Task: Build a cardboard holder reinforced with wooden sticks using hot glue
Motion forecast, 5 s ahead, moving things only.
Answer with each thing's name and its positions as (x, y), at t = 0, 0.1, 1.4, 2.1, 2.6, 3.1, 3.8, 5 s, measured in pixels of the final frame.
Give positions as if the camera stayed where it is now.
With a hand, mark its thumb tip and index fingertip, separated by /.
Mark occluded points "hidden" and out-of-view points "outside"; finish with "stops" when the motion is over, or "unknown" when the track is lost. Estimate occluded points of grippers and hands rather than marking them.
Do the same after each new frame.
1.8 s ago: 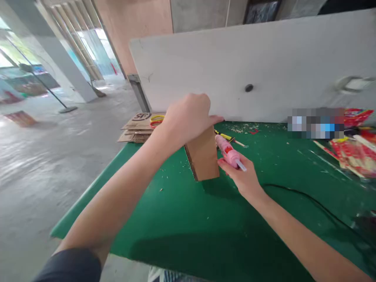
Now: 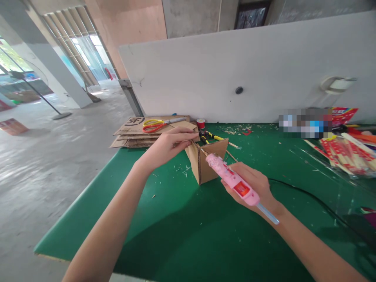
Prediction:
pink hot glue gun: (233, 180) (230, 179) (229, 182) (227, 189) (228, 190) stops
right hand: (225, 182)/(225, 178) (225, 180)/(224, 179) (226, 183)/(227, 186) (226, 189)/(228, 192) (227, 190)/(228, 193) (227, 191)/(227, 191) (228, 193)/(228, 195) (229, 194)/(227, 192)

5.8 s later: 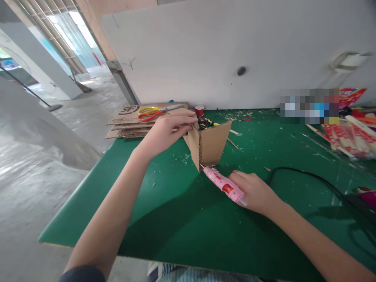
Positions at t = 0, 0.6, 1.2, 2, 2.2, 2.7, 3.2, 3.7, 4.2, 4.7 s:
right hand: (231, 185)/(232, 188) (230, 184)/(229, 184) (230, 188)/(231, 188) (231, 190)/(227, 186) (228, 189)/(232, 192) (225, 188)/(232, 192) (226, 184)/(230, 186) (230, 182)/(232, 184) stops

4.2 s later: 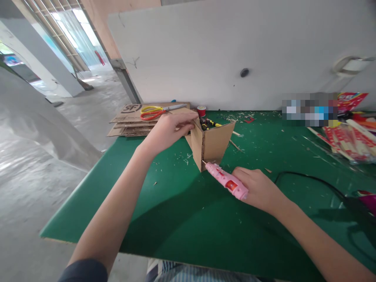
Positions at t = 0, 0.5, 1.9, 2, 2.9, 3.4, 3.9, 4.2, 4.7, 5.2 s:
brown cardboard holder: (209, 145) (209, 145) (208, 144) (207, 143) (205, 147) (205, 147) (205, 147) (205, 147) (209, 145) (196, 144)
pink hot glue gun: (227, 181) (226, 181) (229, 179) (230, 176) (233, 169) (234, 169) (234, 166) (235, 164) (260, 174) (299, 157)
left hand: (190, 126)/(200, 118) (189, 127)/(200, 118) (190, 126)/(199, 117) (191, 126)/(199, 117) (192, 126)/(199, 116) (192, 126)/(198, 116) (192, 125)/(198, 115) (193, 125)/(199, 116) (198, 127)/(201, 117) (194, 113)/(190, 118)
right hand: (232, 182)/(236, 186) (232, 182)/(232, 184) (232, 179)/(234, 183) (233, 177)/(231, 176) (234, 169)/(232, 168) (235, 168)/(235, 171) (234, 166)/(232, 164) (234, 166)/(232, 164) (239, 173)/(243, 170) (275, 158)/(266, 156)

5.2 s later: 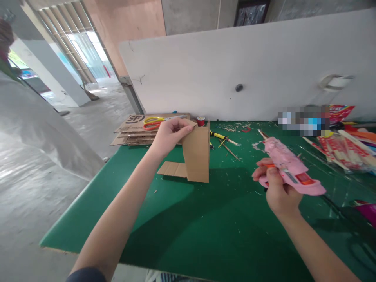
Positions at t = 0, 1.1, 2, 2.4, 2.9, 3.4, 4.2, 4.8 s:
brown cardboard holder: (195, 154) (204, 164) (204, 136) (182, 121) (174, 117) (191, 125) stops
pink hot glue gun: (288, 166) (263, 160) (288, 169) (248, 197) (234, 155) (230, 162) (228, 162) (233, 159)
left hand: (193, 127)/(190, 130) (196, 139)/(192, 139) (177, 160)/(181, 147) (180, 160)/(179, 157) (183, 153)/(179, 154) (195, 155)/(190, 157) stops
right hand: (266, 167)/(259, 165) (249, 164)/(246, 164) (267, 175)/(252, 170) (228, 197)/(233, 198) (221, 167)/(226, 171) (221, 167)/(227, 173) (221, 168)/(231, 173) (224, 164)/(232, 171)

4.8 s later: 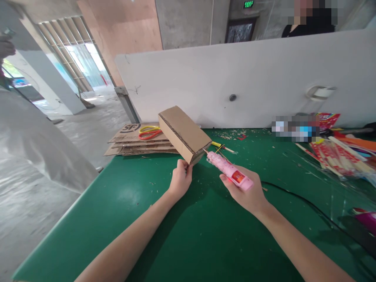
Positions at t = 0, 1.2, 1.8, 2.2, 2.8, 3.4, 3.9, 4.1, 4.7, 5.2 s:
brown cardboard holder: (184, 135) (184, 135) (183, 134) (184, 135) (184, 135) (184, 135) (183, 137) (195, 132) (199, 152) (199, 153)
pink hot glue gun: (230, 171) (230, 165) (233, 161) (231, 164) (231, 163) (232, 163) (240, 164) (236, 174) (222, 176) (222, 177)
left hand: (191, 165)/(187, 168) (190, 165)/(186, 168) (190, 165)/(186, 167) (190, 165)/(186, 168) (190, 165)/(185, 167) (190, 165)/(186, 168) (190, 163)/(189, 163) (189, 166)/(191, 161) (180, 171)/(189, 160) (182, 171)/(191, 160)
right hand: (221, 177)/(230, 184) (222, 173)/(225, 174) (225, 169)/(228, 171) (223, 173)/(227, 175) (222, 172)/(227, 175) (223, 170)/(227, 173) (228, 171)/(228, 167) (227, 177)/(228, 172) (217, 182)/(221, 184) (216, 183)/(223, 187)

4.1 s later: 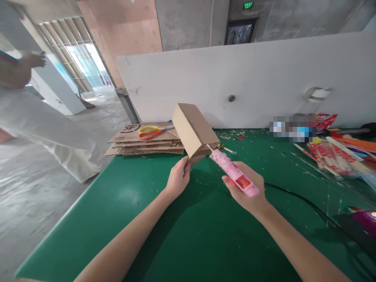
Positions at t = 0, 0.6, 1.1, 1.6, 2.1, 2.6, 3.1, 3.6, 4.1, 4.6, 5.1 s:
brown cardboard holder: (194, 132) (198, 152) (199, 153) stops
pink hot glue gun: (234, 173) (221, 176) (221, 176) (222, 177) (221, 177) (222, 177) (224, 176) (226, 174) (228, 173) (231, 169) (232, 169)
left hand: (189, 166)/(191, 161) (180, 171)/(189, 160) (182, 171)/(191, 160) stops
right hand: (225, 176)/(226, 171) (216, 181)/(220, 183) (215, 182)/(222, 186) (216, 182)/(223, 186) (216, 183)/(224, 187) (217, 182)/(220, 180) (219, 180)/(227, 185) (221, 179)/(228, 183) (223, 178)/(228, 180) (225, 175)/(232, 179) (227, 173)/(235, 182)

